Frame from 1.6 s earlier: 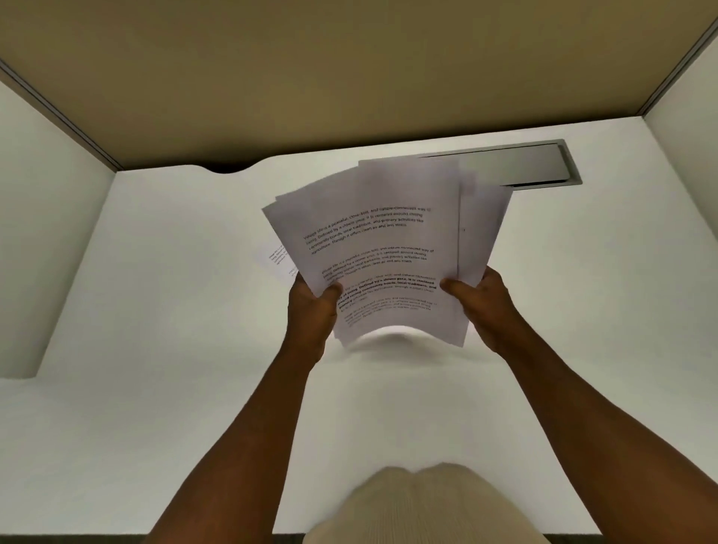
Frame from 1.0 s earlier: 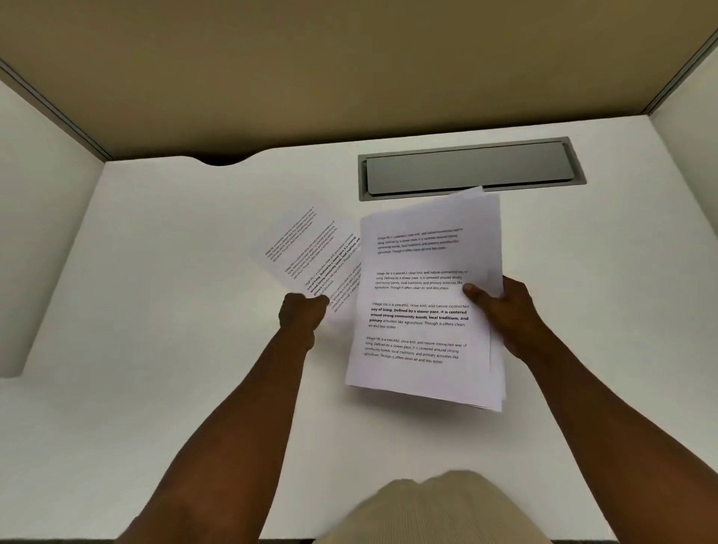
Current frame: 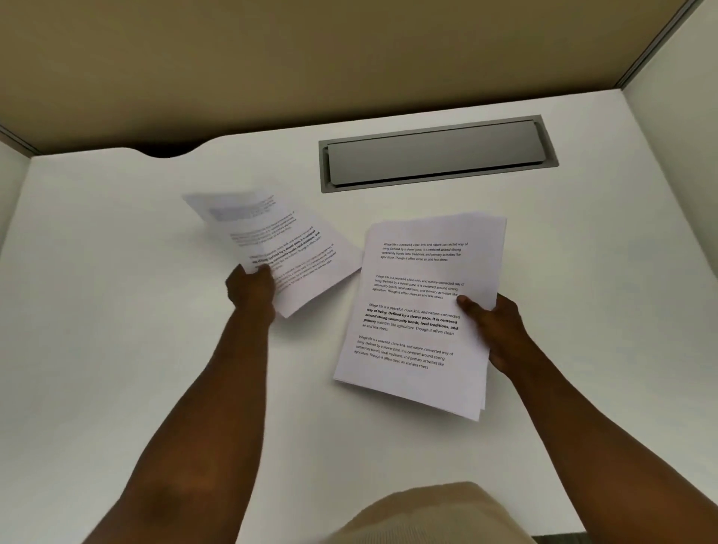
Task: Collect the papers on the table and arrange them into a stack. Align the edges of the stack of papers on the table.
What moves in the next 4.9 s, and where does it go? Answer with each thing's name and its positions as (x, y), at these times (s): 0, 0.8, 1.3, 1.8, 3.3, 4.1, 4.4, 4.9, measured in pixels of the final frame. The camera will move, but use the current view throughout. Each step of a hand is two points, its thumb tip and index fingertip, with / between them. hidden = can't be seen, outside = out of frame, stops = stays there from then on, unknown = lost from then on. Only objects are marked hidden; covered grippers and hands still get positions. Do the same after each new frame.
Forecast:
stack of printed papers: (421, 312) (380, 352) (359, 276) (349, 283) (349, 276) (343, 282) (343, 266) (337, 234)
left hand: (268, 270)/(264, 265) (300, 346)/(275, 298) (279, 304)/(273, 275) (286, 311)/(270, 260) (258, 218)/(263, 239) (311, 253)/(305, 242) (241, 263)/(181, 207) (247, 279)/(242, 252)
right hand: (460, 298)/(462, 289) (433, 292)/(419, 302) (402, 301)/(401, 274) (422, 283)/(413, 270) (441, 210)/(425, 247) (347, 274)/(335, 194) (387, 218)/(378, 210) (439, 219)/(435, 195)

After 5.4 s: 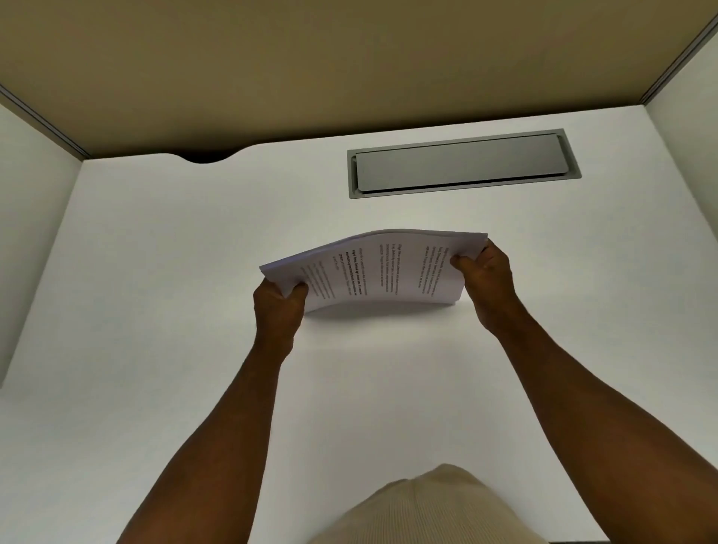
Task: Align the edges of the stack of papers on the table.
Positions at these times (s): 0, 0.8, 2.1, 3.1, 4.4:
stack of printed papers: (377, 269) (381, 265) (383, 270) (381, 247) (381, 246)
left hand: (305, 285)/(297, 266) (310, 282)/(302, 261) (318, 287)/(309, 271) (337, 208)/(329, 224) (334, 262)/(333, 243)
right hand: (455, 261)/(453, 242) (458, 259)/(457, 240) (458, 274)/(454, 254) (421, 231)/(412, 196) (427, 262)/(421, 239)

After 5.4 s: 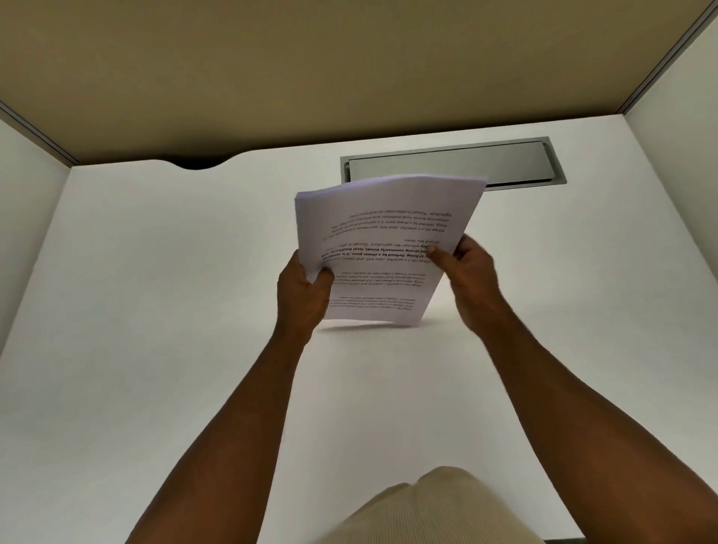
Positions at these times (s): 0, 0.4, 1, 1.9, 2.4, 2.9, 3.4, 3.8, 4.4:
stack of printed papers: (381, 249) (374, 237) (373, 249) (370, 274) (374, 270) (375, 266) (376, 272) (354, 236) (371, 243)
left hand: (327, 267)/(325, 248) (336, 220)/(334, 216) (342, 236)/(327, 206) (301, 286)/(298, 265) (303, 285)/(301, 271) (308, 285)/(302, 268) (311, 278)/(311, 269) (306, 194)/(311, 190) (317, 252)/(321, 233)
right hand: (427, 252)/(431, 239) (430, 205)/(444, 158) (445, 209)/(435, 199) (439, 276)/(436, 256) (448, 274)/(443, 255) (447, 269)/(444, 250) (450, 255)/(486, 220) (387, 206)/(385, 201) (421, 234)/(418, 217)

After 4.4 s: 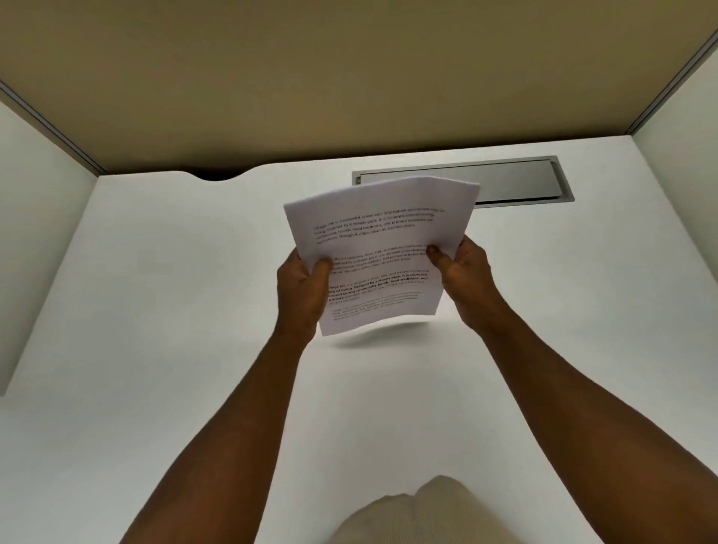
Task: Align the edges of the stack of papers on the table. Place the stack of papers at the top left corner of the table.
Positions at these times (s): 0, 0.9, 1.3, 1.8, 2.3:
stack of printed papers: (379, 254) (376, 266) (315, 277) (183, 253) (158, 230)
left hand: (328, 261)/(332, 243) (336, 298)/(334, 279) (269, 292)/(274, 272) (141, 261)/(140, 246) (120, 235)/(111, 221)
right hand: (428, 246)/(425, 230) (422, 281)/(420, 263) (363, 268)/(369, 242) (229, 243)/(231, 220) (185, 222)/(197, 204)

